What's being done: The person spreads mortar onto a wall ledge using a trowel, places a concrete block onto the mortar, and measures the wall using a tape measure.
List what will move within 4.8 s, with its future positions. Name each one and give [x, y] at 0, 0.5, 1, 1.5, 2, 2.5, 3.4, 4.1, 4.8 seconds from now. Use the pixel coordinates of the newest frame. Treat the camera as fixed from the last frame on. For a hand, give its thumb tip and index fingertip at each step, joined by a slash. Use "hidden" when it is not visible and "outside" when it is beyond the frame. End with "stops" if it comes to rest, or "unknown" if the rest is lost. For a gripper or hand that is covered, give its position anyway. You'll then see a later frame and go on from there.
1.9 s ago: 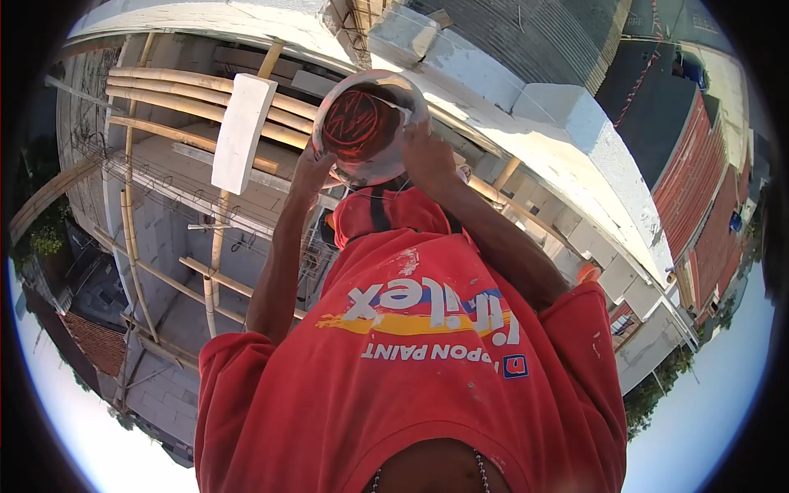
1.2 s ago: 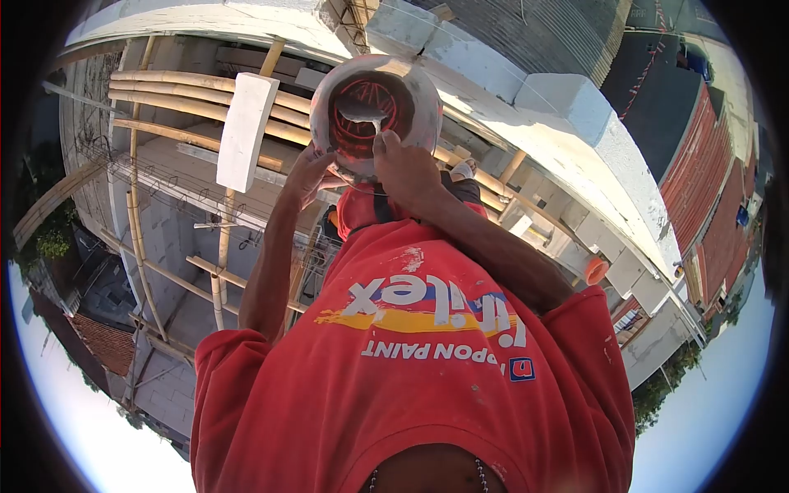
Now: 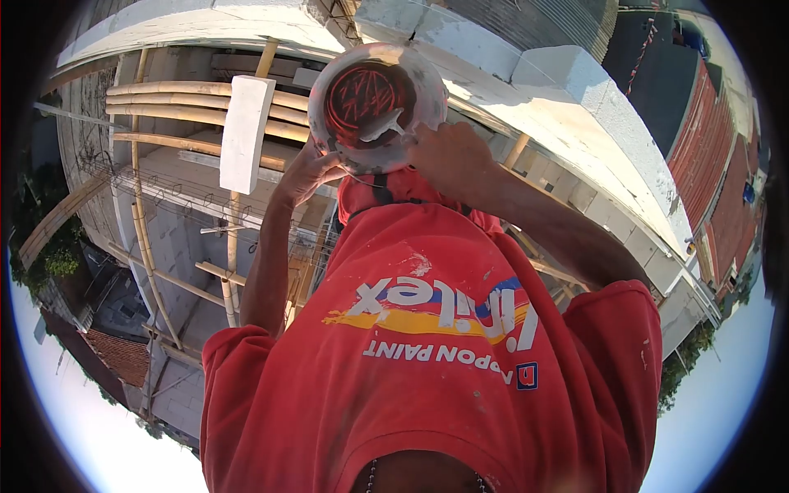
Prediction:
mortar-stained orange bucket: [376, 107] [380, 94] [376, 90] [381, 85] [364, 80] [375, 84] [377, 80] [375, 76] [302, 113]
wooden-handled trowel: [388, 124] [372, 128] [409, 130] [396, 105] [409, 88] [406, 69] [401, 84] [380, 109] [490, 80]
left hand: [344, 154]/[338, 131] [338, 114]/[347, 114] [332, 111]/[340, 112] [354, 126]/[348, 115] [345, 131]/[340, 119] [346, 133]/[344, 121] [345, 129]/[341, 118] [354, 136]/[350, 121] [289, 158]/[287, 151]
right hand: [423, 157]/[418, 142] [406, 175]/[401, 154] [452, 166]/[438, 143] [411, 143]/[413, 135] [419, 124]/[420, 105] [426, 120]/[424, 93] [428, 130]/[425, 106] [403, 134]/[394, 128] [466, 109]/[487, 109]

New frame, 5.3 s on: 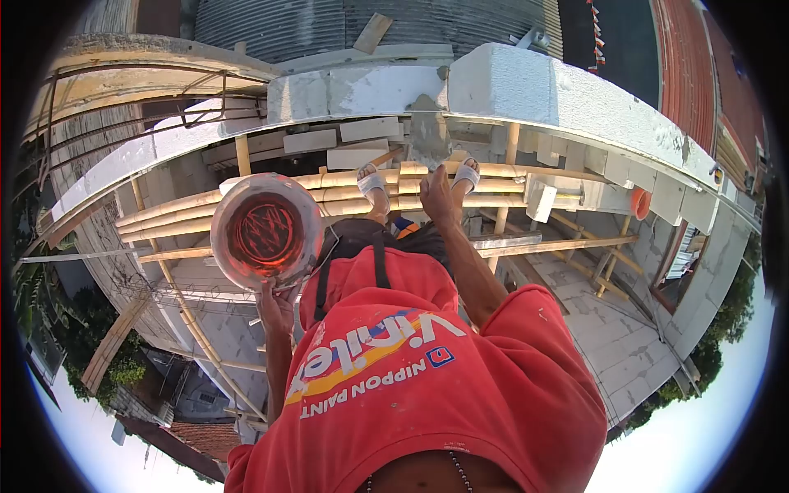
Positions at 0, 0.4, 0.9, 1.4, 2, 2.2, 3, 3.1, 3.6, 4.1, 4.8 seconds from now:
mortar-stained orange bucket: [266, 232] [281, 224] [279, 217] [283, 219] [283, 211] [281, 211] [287, 207] [289, 207] [368, 191] [486, 213] [557, 210]
wooden-handled trowel: [429, 138] [447, 181] [449, 145] [437, 162] [428, 137] [440, 145] [434, 154] [440, 152] [469, 246] [529, 294] [550, 299]
left hand: [268, 280]/[269, 271] [281, 273]/[282, 264] [279, 263]/[279, 252] [284, 265]/[284, 257] [280, 257]/[281, 248] [279, 257]/[283, 246] [285, 250]/[287, 240] [286, 249]/[288, 239] [341, 224]/[342, 209] [448, 227]/[449, 209] [547, 216]/[536, 205]
right hand: [422, 179]/[437, 166] [443, 222]/[452, 217] [428, 173]/[432, 187] [402, 183]/[399, 199] [399, 135]/[397, 148] [410, 155]/[407, 169] [408, 173]/[408, 187] [419, 175]/[416, 190] [453, 303]/[466, 277] [504, 323]/[501, 308] [545, 306]/[538, 302]

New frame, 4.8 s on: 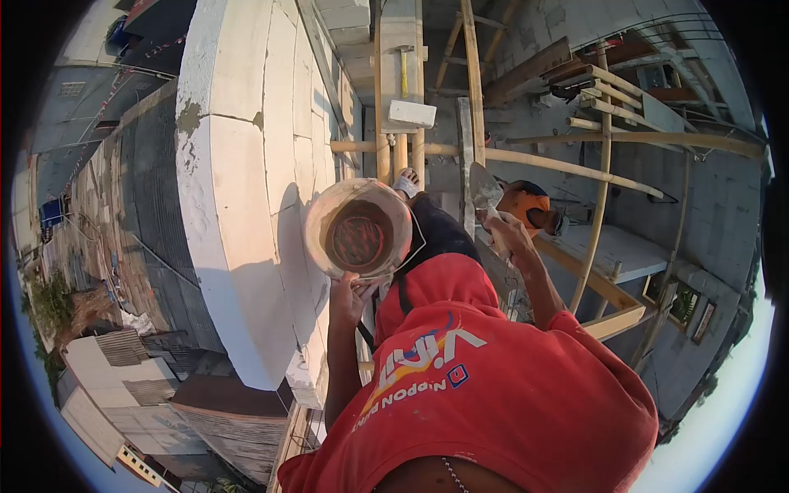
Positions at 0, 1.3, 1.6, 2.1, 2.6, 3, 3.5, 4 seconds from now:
mortar-stained orange bucket: [357, 230] [477, 102] [507, 110] [526, 227] [510, 314] [499, 300] [472, 258] [466, 248]
wooden-handled trowel: [487, 200] [511, 113] [534, 131] [531, 243] [513, 322] [498, 307] [471, 265] [464, 253]
left hand: [355, 269]/[353, 263] [436, 101]/[432, 94] [455, 100]/[447, 100] [422, 139]/[411, 116] [426, 171]/[408, 168] [476, 186]/[465, 166] [462, 187]/[447, 177] [524, 196]/[500, 185]
right hand: [489, 219]/[488, 218] [524, 147]/[504, 155] [530, 156]/[517, 153] [524, 256]/[515, 251] [509, 334]/[500, 330] [489, 317]/[483, 313] [460, 274]/[454, 270] [451, 258]/[448, 255]

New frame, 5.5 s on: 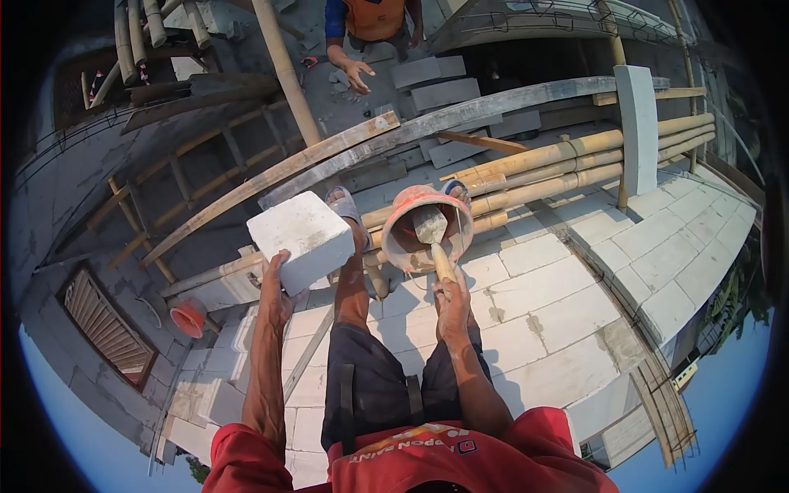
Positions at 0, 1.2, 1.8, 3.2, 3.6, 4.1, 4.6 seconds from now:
mortar-stained orange bucket: [427, 229] [385, 242] [403, 245] [378, 258] [363, 262] [410, 216] [475, 232]
wooden-handled trowel: [434, 237] [412, 245] [414, 247] [397, 257] [380, 256] [453, 226] [482, 232]
short white concrete block: [301, 239] [300, 310] [303, 311] [311, 312] [306, 326] [321, 330] [319, 339]
left hand: [283, 253]/[283, 255] [294, 343]/[261, 328] [303, 348]/[267, 331] [296, 347]/[264, 334] [285, 354]/[264, 351] [310, 361]/[283, 353] [333, 372]/[296, 357]
right hand: [448, 281]/[444, 263] [438, 267]/[429, 270] [431, 286]/[427, 279] [428, 296]/[425, 292] [410, 293]/[409, 289] [487, 269]/[483, 272] [492, 255]/[491, 247]

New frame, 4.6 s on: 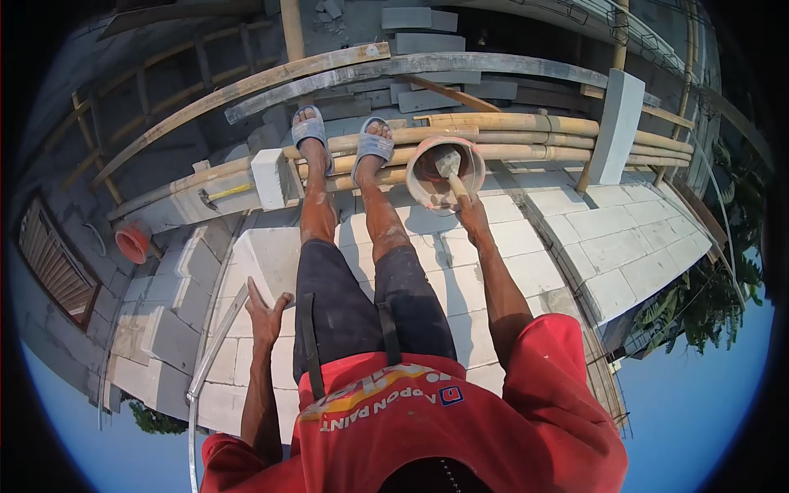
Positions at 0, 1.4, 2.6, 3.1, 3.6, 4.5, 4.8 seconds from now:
wooden-handled trowel: [452, 173] [436, 180] [442, 272] [477, 298] [513, 263] [459, 289] [404, 330]
short white concrete block: [269, 261] [267, 236] [227, 247] [216, 276] [178, 330] [278, 468] [251, 461]
left hand: [287, 295]/[248, 278] [280, 277]/[242, 241] [247, 287]/[206, 249] [229, 305]/[190, 273] [173, 375]/[144, 321] outside/[143, 465] outside/[168, 434]
right hand: [459, 196]/[458, 189] [443, 202]/[453, 200] [459, 322]/[441, 309] [438, 359]/[441, 350] [461, 346]/[468, 326] [395, 379]/[379, 355] [364, 410]/[348, 380]

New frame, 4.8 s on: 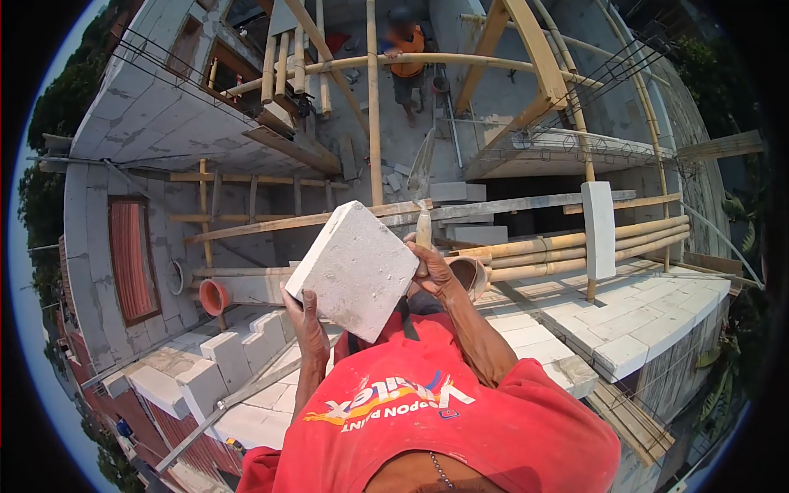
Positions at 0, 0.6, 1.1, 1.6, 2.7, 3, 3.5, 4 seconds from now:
wooden-handled trowel: [422, 185] [380, 199] [286, 281] [303, 270] [343, 268] [333, 250] [319, 270] [351, 255]
short white concrete block: [353, 271] [315, 265] [301, 295] [294, 309] [287, 311] [289, 311] [283, 304] [293, 332]
left hand: [307, 294]/[287, 282] [323, 283]/[256, 269] [312, 304]/[253, 288] [308, 317]/[253, 304] [302, 324]/[251, 310] [283, 316]/[251, 326] [255, 312]/[265, 312] [279, 337]/[269, 356]
right hand: [411, 245]/[408, 239] [391, 250]/[407, 243] [356, 292]/[345, 270] [354, 286]/[351, 276] [359, 284]/[363, 268] [353, 280]/[367, 266] [366, 292]/[358, 275] [378, 280]/[388, 262]

